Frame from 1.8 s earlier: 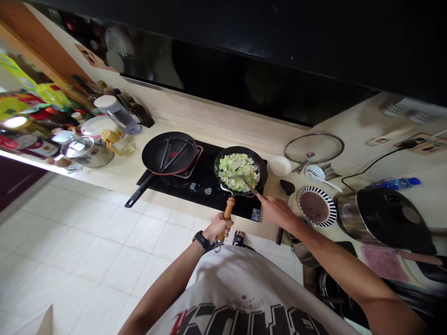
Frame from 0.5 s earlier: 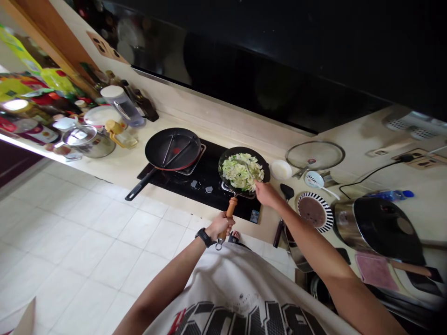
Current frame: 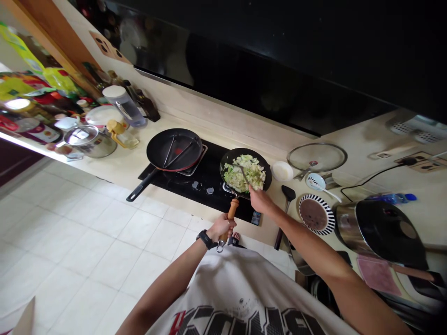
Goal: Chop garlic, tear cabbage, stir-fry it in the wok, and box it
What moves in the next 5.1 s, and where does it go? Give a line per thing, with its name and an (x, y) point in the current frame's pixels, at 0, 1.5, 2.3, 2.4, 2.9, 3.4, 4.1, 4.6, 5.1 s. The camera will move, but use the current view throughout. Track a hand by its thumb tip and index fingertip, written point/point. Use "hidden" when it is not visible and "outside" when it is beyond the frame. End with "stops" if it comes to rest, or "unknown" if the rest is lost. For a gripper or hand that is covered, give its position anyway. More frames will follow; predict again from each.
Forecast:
metal spatula: (245, 178) (255, 176) (249, 188) (255, 191) (253, 178) (253, 182) (269, 191) (276, 191) (257, 187)
left hand: (238, 225)/(232, 221) (226, 222)/(221, 216) (237, 223)/(231, 218) (238, 223)/(232, 218) (240, 221)/(234, 218) (241, 220)/(235, 218) (216, 191)/(220, 199) (214, 188)/(209, 191) (241, 213)/(236, 219)
right hand: (255, 194)/(251, 183) (268, 182)/(260, 179) (263, 206)/(256, 194) (270, 212)/(261, 200) (259, 195)/(257, 187) (258, 199)/(255, 190) (275, 208)/(273, 198) (284, 210)/(281, 200) (267, 207)/(263, 196)

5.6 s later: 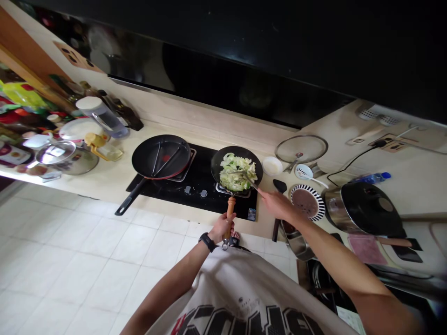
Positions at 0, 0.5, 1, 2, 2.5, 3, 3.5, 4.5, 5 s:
metal spatula: (251, 183) (264, 182) (251, 172) (256, 177) (252, 174) (244, 173) (248, 189) (255, 183) (255, 179)
right hand: (264, 200)/(257, 191) (271, 195)/(266, 187) (257, 173)/(255, 175) (261, 188)/(257, 181) (261, 191)/(257, 181) (249, 186)/(246, 178) (269, 204)/(259, 196) (266, 197)/(262, 189) (258, 178)/(256, 182)

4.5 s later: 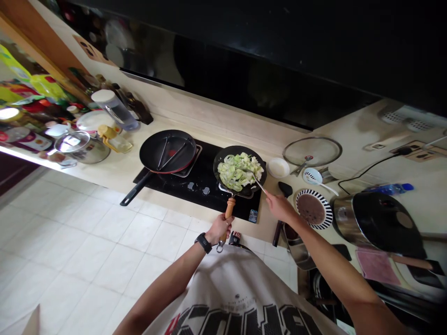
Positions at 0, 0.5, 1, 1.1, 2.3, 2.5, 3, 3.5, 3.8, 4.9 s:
metal spatula: (259, 184) (259, 181) (257, 192) (257, 194) (245, 189) (248, 183) (237, 183) stops
dark sauce bottle with gold cap: hidden hidden hidden hidden hidden hidden hidden hidden (109, 97) outside
left hand: (236, 215)/(231, 218) (235, 215)/(228, 218) (236, 215)/(230, 217) (237, 216)/(230, 218) (230, 213)/(229, 212) (230, 210)/(229, 210) (207, 215)/(206, 211) (100, 169)/(104, 171) (69, 160)/(79, 165) (15, 114)/outside
right hand: (269, 201)/(265, 191) (262, 180)/(259, 183) (272, 212)/(263, 200) (275, 215)/(264, 203) (250, 207)/(251, 199) (248, 202)/(252, 195) (237, 196)/(246, 185) (101, 104)/(105, 97) (104, 85)/(110, 77) outside

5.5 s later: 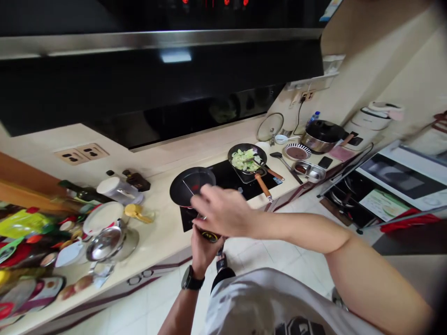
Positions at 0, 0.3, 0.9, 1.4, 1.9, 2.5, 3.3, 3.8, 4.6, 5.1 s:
metal spatula: (270, 170) (267, 164) (267, 152) (272, 147) (272, 148) (271, 148) (271, 148) (265, 151) (259, 158) hidden
dark sauce bottle with gold cap: (208, 229) (228, 196) (235, 166) (236, 166) (234, 167) (234, 166) (233, 166) (225, 170) (216, 210) (185, 201)
left hand: (222, 231)/(204, 219) (238, 203)/(225, 191) (241, 173)/(232, 162) (240, 173)/(233, 164) (238, 174)/(231, 167) (238, 174)/(231, 167) (239, 173)/(231, 166) (237, 176)/(222, 169) (231, 207)/(205, 205) (201, 206)/(175, 196)
right hand: (204, 206)/(200, 199) (273, 181)/(272, 167) (276, 162)/(276, 163) (273, 160)/(275, 161) (271, 161)/(272, 161) (270, 160)/(272, 160) (271, 160)/(272, 160) (264, 161)/(268, 162) (270, 170)/(265, 166) (178, 192)/(158, 189)

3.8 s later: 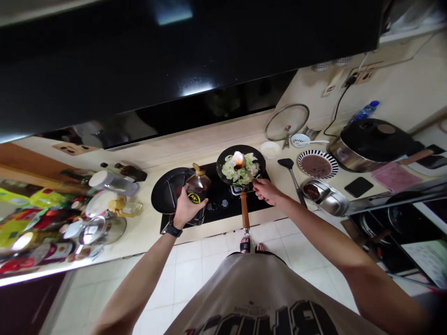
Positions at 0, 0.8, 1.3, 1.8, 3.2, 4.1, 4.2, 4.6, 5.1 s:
metal spatula: (248, 173) (251, 172) hidden hidden hidden (254, 168) (258, 169) (248, 179) (253, 175)
dark sauce bottle with gold cap: (197, 186) (145, 258) (112, 239) (57, 204) (82, 173) hidden hidden hidden hidden
left hand: (207, 198)/(193, 186) (166, 256)/(134, 249) (133, 245)/(100, 232) (56, 217)/(27, 205) (89, 247)/(93, 240) (255, 208)/(251, 211) (255, 209)/(250, 210) (253, 214)/(248, 214) (248, 216)/(242, 215)
right hand: (250, 183)/(254, 185) (265, 188)/(261, 180) (66, 251)/(40, 246) outside/(6, 204) (76, 168)/(81, 160) (267, 179)/(266, 175) (273, 180)/(270, 175) (266, 194)/(261, 185) unknown

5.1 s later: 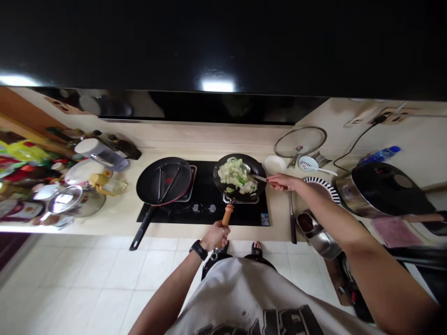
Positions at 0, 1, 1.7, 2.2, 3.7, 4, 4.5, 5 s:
metal spatula: (250, 189) (261, 183) (262, 189) (256, 183) (260, 179) (258, 194) (263, 172) (246, 177)
left hand: (232, 231)/(226, 228) (249, 238)/(241, 235) (249, 238)/(243, 235) (243, 240)/(238, 236) (250, 238)/(244, 235) (251, 236)/(245, 234) (249, 237)/(242, 235) (242, 238)/(236, 234)

